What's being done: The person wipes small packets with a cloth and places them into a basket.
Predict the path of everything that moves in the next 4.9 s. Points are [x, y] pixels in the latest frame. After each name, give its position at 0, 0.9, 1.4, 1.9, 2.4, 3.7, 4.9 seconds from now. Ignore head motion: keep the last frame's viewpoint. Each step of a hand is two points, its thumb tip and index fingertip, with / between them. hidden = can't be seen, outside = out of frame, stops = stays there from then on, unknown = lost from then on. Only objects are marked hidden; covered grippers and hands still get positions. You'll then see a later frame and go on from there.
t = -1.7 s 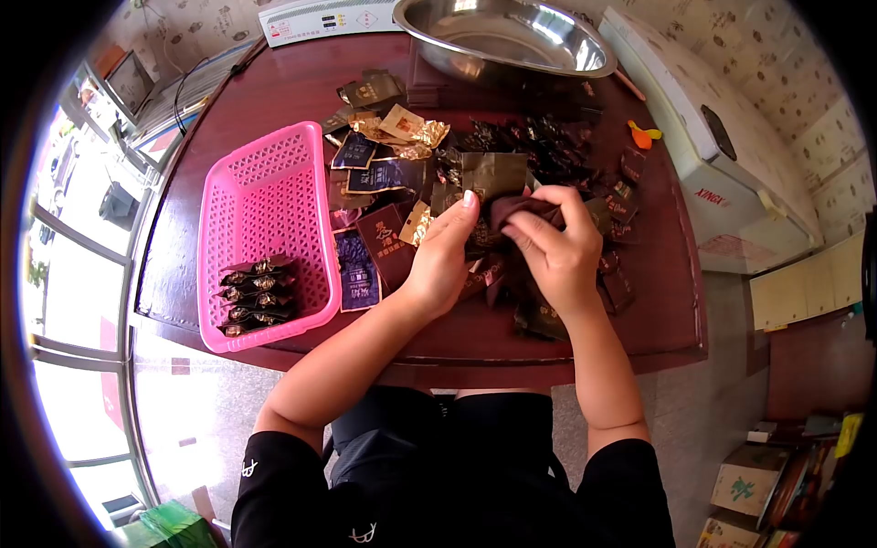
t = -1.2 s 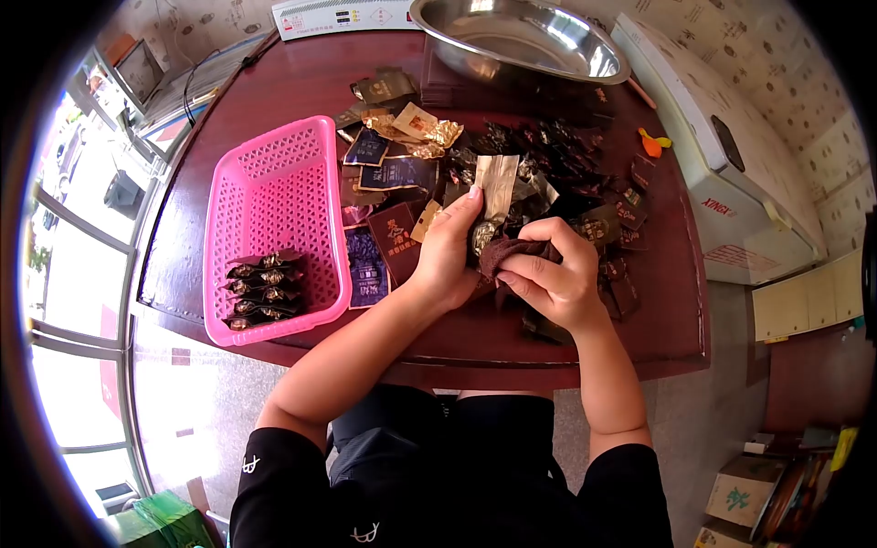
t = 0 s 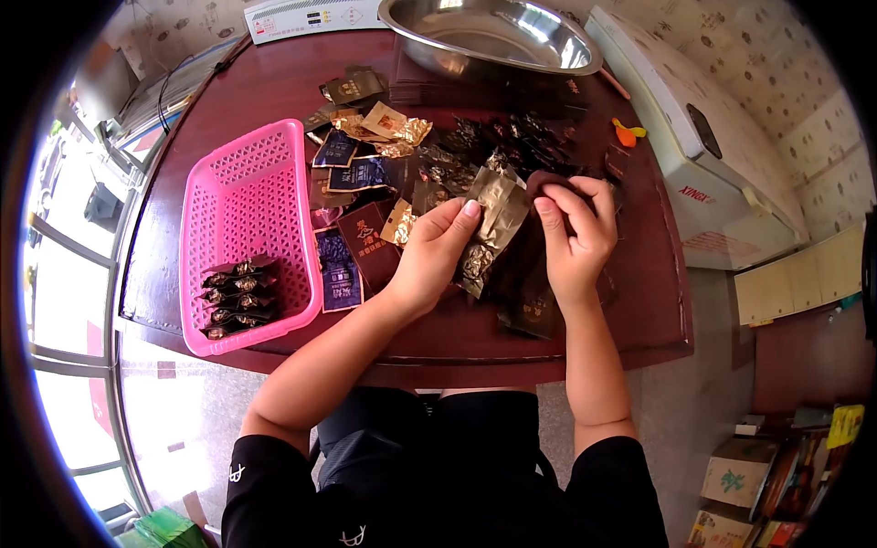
dark brown cloth: [544, 189] [554, 187] [481, 232] [517, 222] [490, 246] hidden [503, 200]
olive-gold foil packet: [489, 230] [504, 231] [502, 204] [489, 206] hidden [236, 263] [236, 263]
left hand: [473, 203]/[495, 218] [489, 220]/[503, 207] [440, 200]/[497, 212] [460, 204]/[496, 215] [262, 229]/[278, 209] [511, 316]/[557, 276] [446, 185]/[458, 195]
right hand: [530, 203]/[543, 192] [552, 185]/[555, 178] [466, 249]/[477, 233] [508, 232]/[520, 225] [501, 219]/[506, 212] [501, 218]/[506, 216] [482, 222]/[510, 182]

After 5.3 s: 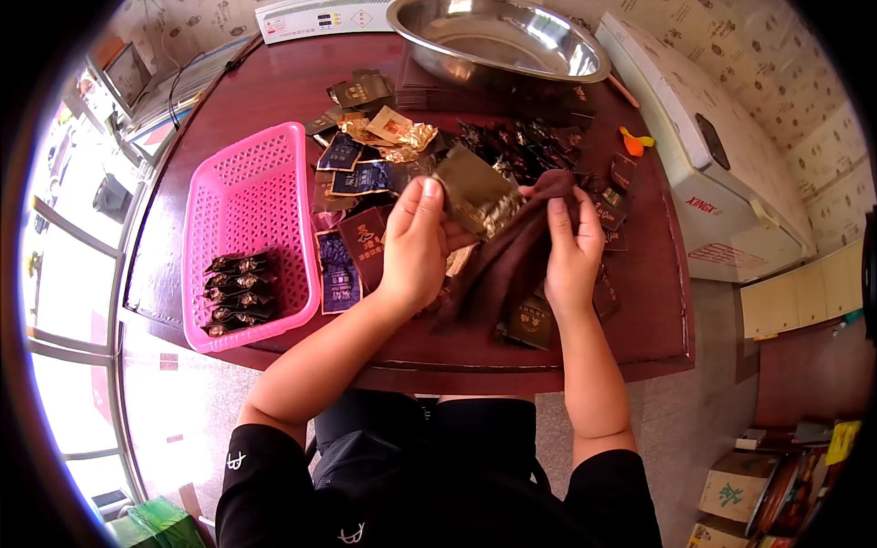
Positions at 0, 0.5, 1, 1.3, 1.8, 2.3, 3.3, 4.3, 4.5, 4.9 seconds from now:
dark brown cloth: [514, 249] [507, 259] [488, 234] [537, 233] [550, 228] [492, 231] [505, 214] [490, 228] [507, 250] [479, 244]
olive-gold foil packet: [477, 192] [471, 185] [475, 181] [501, 206] [497, 221] [514, 203] hidden [474, 216] [457, 203] [448, 187]
left hand: [429, 181]/[449, 185] [477, 209]/[486, 192] [451, 189]/[477, 176] [491, 215]/[503, 203] [501, 241]/[512, 213] [502, 249]/[507, 209] [478, 210]/[508, 246] [446, 188]/[494, 195] [415, 173]/[475, 167] [404, 174]/[465, 162]
right hand: [554, 198]/[546, 179] [524, 209]/[529, 202] [484, 245]/[491, 223] [536, 209]/[545, 190] [539, 217]/[547, 200] [500, 235]/[510, 220] [493, 225]/[496, 211] [493, 238]/[493, 225] [507, 231]/[513, 216] [474, 256]/[470, 249]

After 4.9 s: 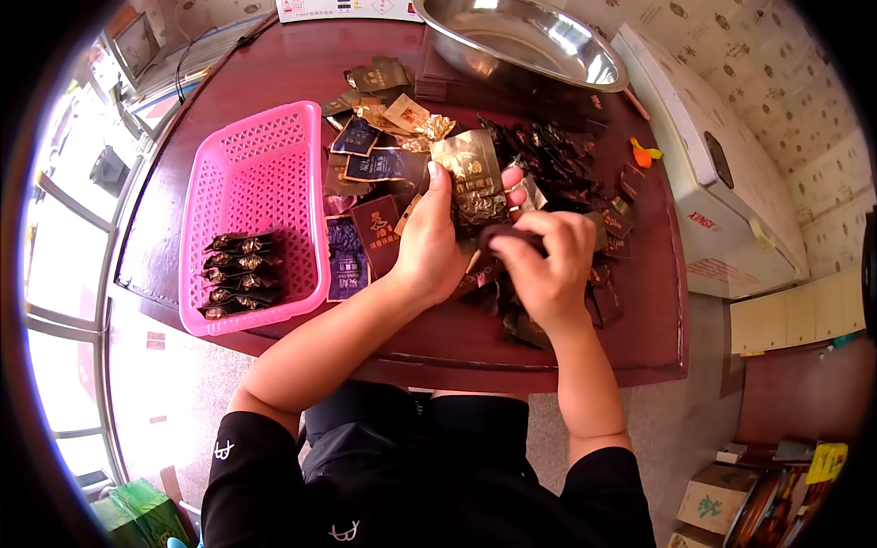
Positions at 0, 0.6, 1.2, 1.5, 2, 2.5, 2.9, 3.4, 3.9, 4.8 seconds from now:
dark brown cloth: [502, 241] [499, 244] [498, 242] [522, 255] [519, 273] [513, 249] [515, 248] [525, 236] [520, 237] [503, 217]
olive-gold foil packet: [474, 181] [491, 214] [487, 200] [497, 211] [519, 198] [501, 205] [503, 209] [504, 214] [504, 214] [509, 190]
left hand: [432, 163]/[493, 157] [464, 169]/[507, 186] [485, 180]/[506, 189] [504, 197]/[513, 199] [499, 195]/[517, 176] [488, 191]/[495, 172] [487, 192]/[500, 179] [490, 196]/[506, 185] [495, 201]/[508, 191] [476, 179]/[525, 197]
right hand: [495, 252]/[493, 245] [497, 250]/[498, 238] [501, 248]/[504, 236] [513, 233]/[522, 220] [519, 218]/[526, 200] [515, 237]/[517, 222] [520, 233]/[522, 219] [531, 239]/[528, 226] [531, 239]/[531, 227] [499, 235]/[496, 211]

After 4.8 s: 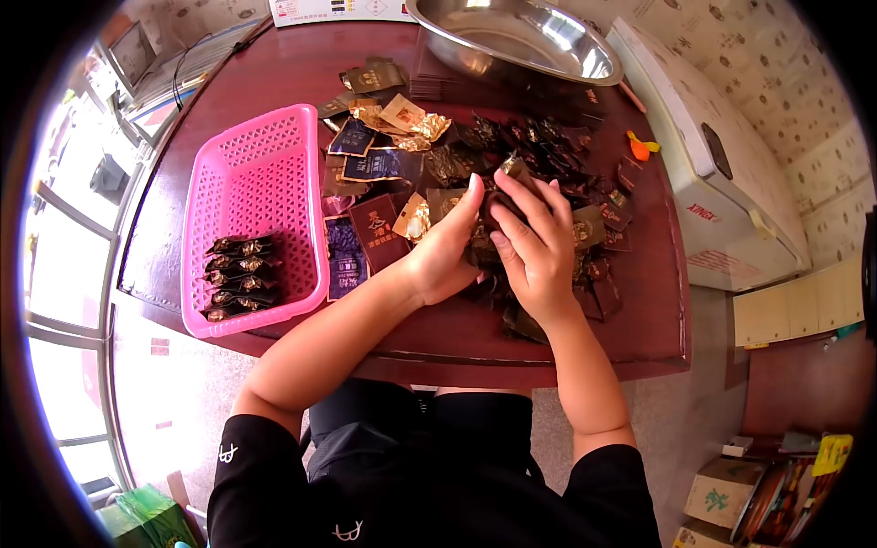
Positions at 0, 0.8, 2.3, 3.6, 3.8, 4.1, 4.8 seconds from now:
dark brown cloth: [499, 212] [507, 251] [478, 265] [547, 238] [529, 252] [540, 232] [540, 246]
olive-gold foil packet: [504, 185] [328, 212] [230, 237] [250, 231] stops
olive-gold foil packet: [445, 203] [445, 203] [445, 203] [502, 210] [498, 205] [493, 190] [488, 189]
left hand: [470, 175]/[520, 192] [308, 225]/[302, 179] [200, 241]/[235, 225] [495, 232]/[493, 177] [501, 232]/[504, 184] [490, 180]/[475, 140] [453, 164]/[509, 159]
right hand: [495, 230]/[491, 206] [536, 216]/[534, 198] [492, 246]/[500, 228] [546, 204]/[552, 178] [522, 216]/[524, 190] [547, 196]/[551, 179] [551, 207]/[567, 191]

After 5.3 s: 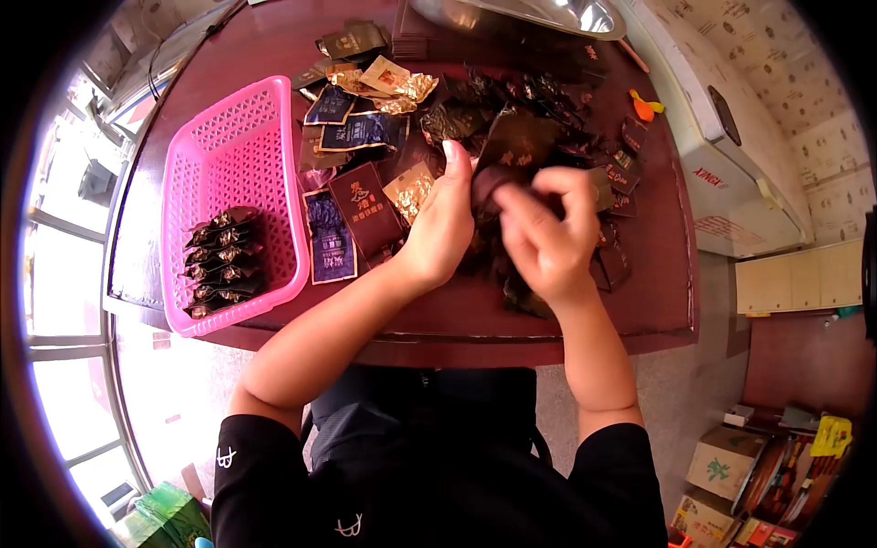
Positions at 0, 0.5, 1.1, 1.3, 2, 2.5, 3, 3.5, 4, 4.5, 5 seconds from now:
dark brown cloth: [496, 189] [565, 191] [492, 193] [521, 204] [518, 206] [514, 172] [553, 202] [481, 219] [480, 218] [504, 219] [482, 213]
olive-gold foil packet: [511, 158] [506, 173] [504, 159] [494, 170] [492, 166] [504, 179] [494, 169] [484, 155] [481, 149] [461, 141] [497, 142]
left hand: [443, 138]/[516, 166] [462, 143]/[527, 165] [439, 126]/[522, 158] [438, 127]/[519, 143] [453, 136]/[518, 151] [472, 151]/[520, 159] [470, 132]/[505, 142] [468, 132]/[496, 141] [456, 129]/[476, 146] [441, 115]/[472, 124] [449, 126]/[519, 137]
right hand: [507, 212]/[496, 186] [572, 165]/[583, 140] [513, 203]/[503, 184] [523, 201]/[515, 184] [511, 204]/[509, 188] [525, 182]/[525, 166] [567, 163]/[575, 148] [481, 230]/[487, 211] [482, 235]/[481, 221] [493, 212]/[504, 196] [482, 215]/[483, 203]

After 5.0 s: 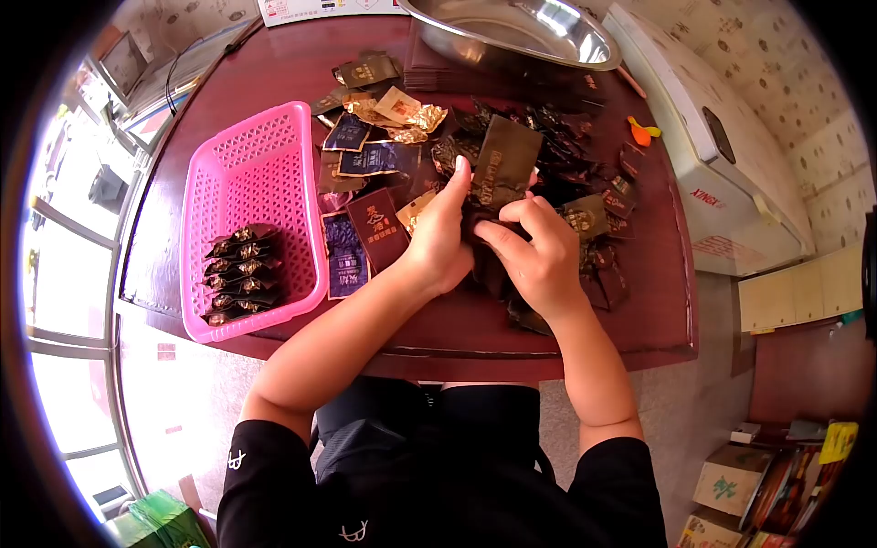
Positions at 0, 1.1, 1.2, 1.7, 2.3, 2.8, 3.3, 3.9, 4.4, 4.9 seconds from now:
dark brown cloth: [488, 236] [527, 203] [541, 212] [570, 197] [557, 227] [503, 202] [502, 223] [495, 218] [530, 182] [524, 196]
olive-gold foil packet: [502, 171] hidden hidden [520, 186] [542, 240] [475, 159] [476, 164] [465, 157] [508, 177] hidden
left hand: [459, 157]/[521, 166] [535, 227]/[541, 214] [543, 245]/[546, 226] [520, 208]/[527, 176] [534, 263]/[553, 217] [469, 159]/[483, 141] [475, 163]/[488, 143] [460, 156]/[474, 134] [523, 216]/[535, 166] [519, 231]/[535, 182]
right hand: [488, 237]/[488, 227] [540, 193]/[536, 191] [565, 187]/[543, 193] [593, 185]/[577, 152] [581, 174]/[557, 191] [497, 223]/[506, 186] [500, 226]/[506, 200] [495, 239]/[502, 216] [524, 203]/[530, 170] [533, 211]/[521, 182]

